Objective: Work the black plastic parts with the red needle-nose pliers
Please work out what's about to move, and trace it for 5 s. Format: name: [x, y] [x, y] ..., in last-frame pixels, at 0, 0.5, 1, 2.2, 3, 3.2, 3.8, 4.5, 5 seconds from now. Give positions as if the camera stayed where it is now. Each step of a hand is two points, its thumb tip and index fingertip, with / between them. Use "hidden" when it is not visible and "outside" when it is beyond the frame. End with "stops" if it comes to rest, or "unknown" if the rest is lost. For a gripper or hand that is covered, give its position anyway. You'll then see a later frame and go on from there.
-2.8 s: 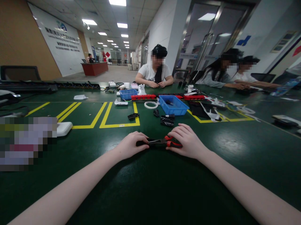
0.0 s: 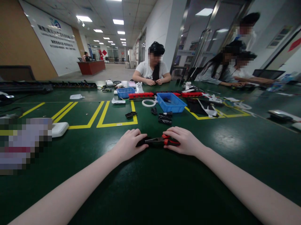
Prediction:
left hand: [147, 144]/[147, 136] [147, 144]/[145, 136] [147, 144]/[146, 136] [147, 145]/[147, 136] [146, 145]/[149, 135] [146, 144]/[149, 134] [146, 144]/[149, 137] [145, 142]/[148, 141] [145, 142]/[146, 143]

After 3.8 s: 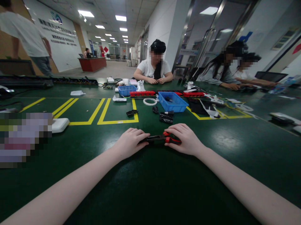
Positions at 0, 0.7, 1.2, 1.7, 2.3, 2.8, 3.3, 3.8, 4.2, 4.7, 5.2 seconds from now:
left hand: [147, 142]/[150, 136] [146, 141]/[149, 140] [146, 141]/[147, 142] stops

